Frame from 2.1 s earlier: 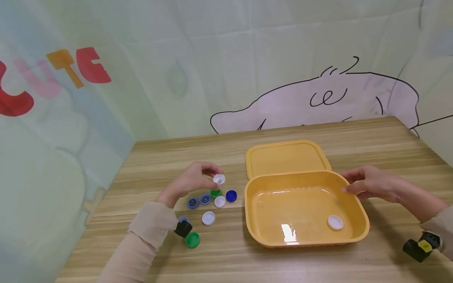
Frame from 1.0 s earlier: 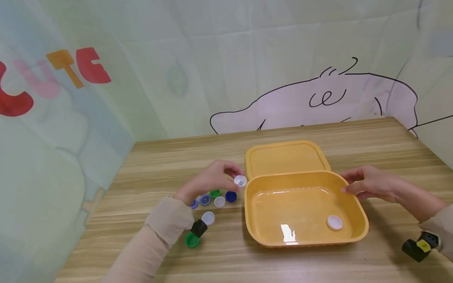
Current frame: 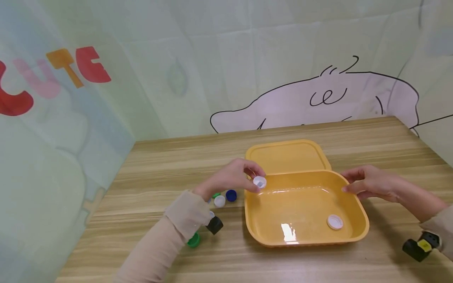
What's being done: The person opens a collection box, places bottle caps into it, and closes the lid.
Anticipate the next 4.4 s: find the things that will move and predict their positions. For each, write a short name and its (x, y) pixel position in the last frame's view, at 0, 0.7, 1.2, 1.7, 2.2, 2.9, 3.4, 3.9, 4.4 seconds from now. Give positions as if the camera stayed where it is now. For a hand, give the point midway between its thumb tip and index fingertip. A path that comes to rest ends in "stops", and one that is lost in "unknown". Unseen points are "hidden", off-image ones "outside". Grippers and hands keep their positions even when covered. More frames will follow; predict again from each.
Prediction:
white bottle cap with printed code inside: (260, 182) (275, 183) (282, 184) (292, 184) (302, 185) (315, 196) (321, 200) (326, 207) (333, 209)
left hand: (254, 184) (269, 185) (276, 186) (285, 187) (295, 188) (308, 198) (312, 202) (318, 209) (324, 211)

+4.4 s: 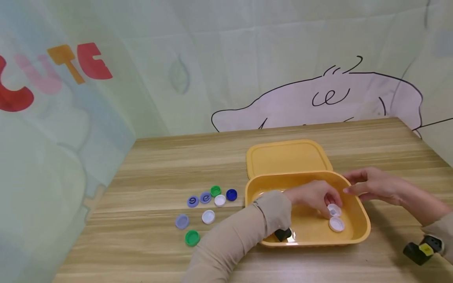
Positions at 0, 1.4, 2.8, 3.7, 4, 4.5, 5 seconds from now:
left hand: (325, 212) (326, 204) (275, 195) (235, 191) (215, 191) (194, 203) (180, 208)

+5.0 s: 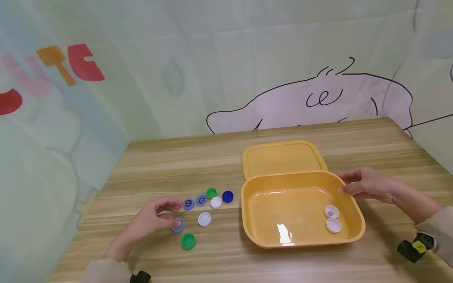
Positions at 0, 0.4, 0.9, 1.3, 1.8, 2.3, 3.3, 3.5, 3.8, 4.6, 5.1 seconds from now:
translucent pale blue bottle cap: (178, 225) (178, 225) (178, 225) (178, 225) (178, 225) (177, 219) (191, 212) (197, 210) (202, 208) (215, 203) (226, 199)
left hand: (175, 211) (167, 215) (169, 220) (171, 222) (174, 223) (173, 219) (188, 212) (192, 210) (197, 209) (209, 204) (220, 201)

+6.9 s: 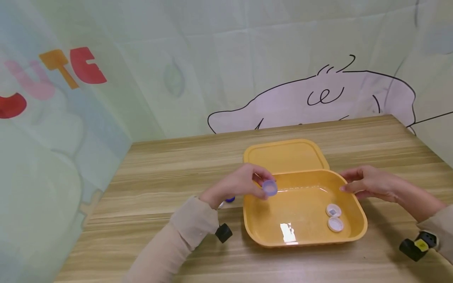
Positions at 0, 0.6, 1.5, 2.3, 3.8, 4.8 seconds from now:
translucent pale blue bottle cap: (270, 188) (283, 183) (305, 186) (313, 203) (316, 213) (314, 214)
left hand: (262, 190) (276, 185) (295, 188) (304, 206) (308, 213) (282, 205)

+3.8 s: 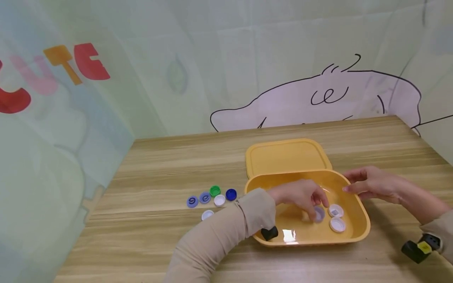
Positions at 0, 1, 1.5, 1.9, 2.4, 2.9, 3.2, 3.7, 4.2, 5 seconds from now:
green bottle cap: hidden hidden (192, 238) (192, 238) (192, 238) (192, 238) (192, 238) (192, 238) (193, 236) (214, 219)
left hand: (311, 213) (285, 204) (260, 199) (238, 201) (214, 211) (196, 225) (190, 233) (186, 237) (188, 236) (207, 220)

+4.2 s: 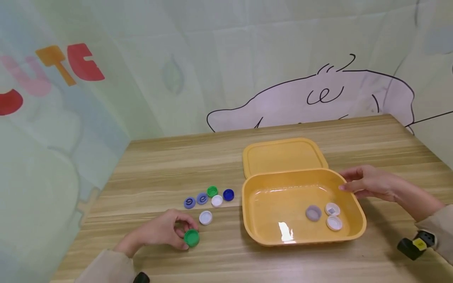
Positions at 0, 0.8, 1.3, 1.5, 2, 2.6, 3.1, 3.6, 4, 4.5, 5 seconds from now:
green bottle cap: (191, 237) (212, 220) (229, 208) (238, 207) (260, 197) (280, 188) (294, 187) (302, 194) (300, 203) (305, 210) (308, 211)
left hand: (186, 238) (205, 221) (222, 210) (230, 209) (251, 199) (271, 190) (284, 188) (292, 196) (290, 204) (296, 210) (299, 213)

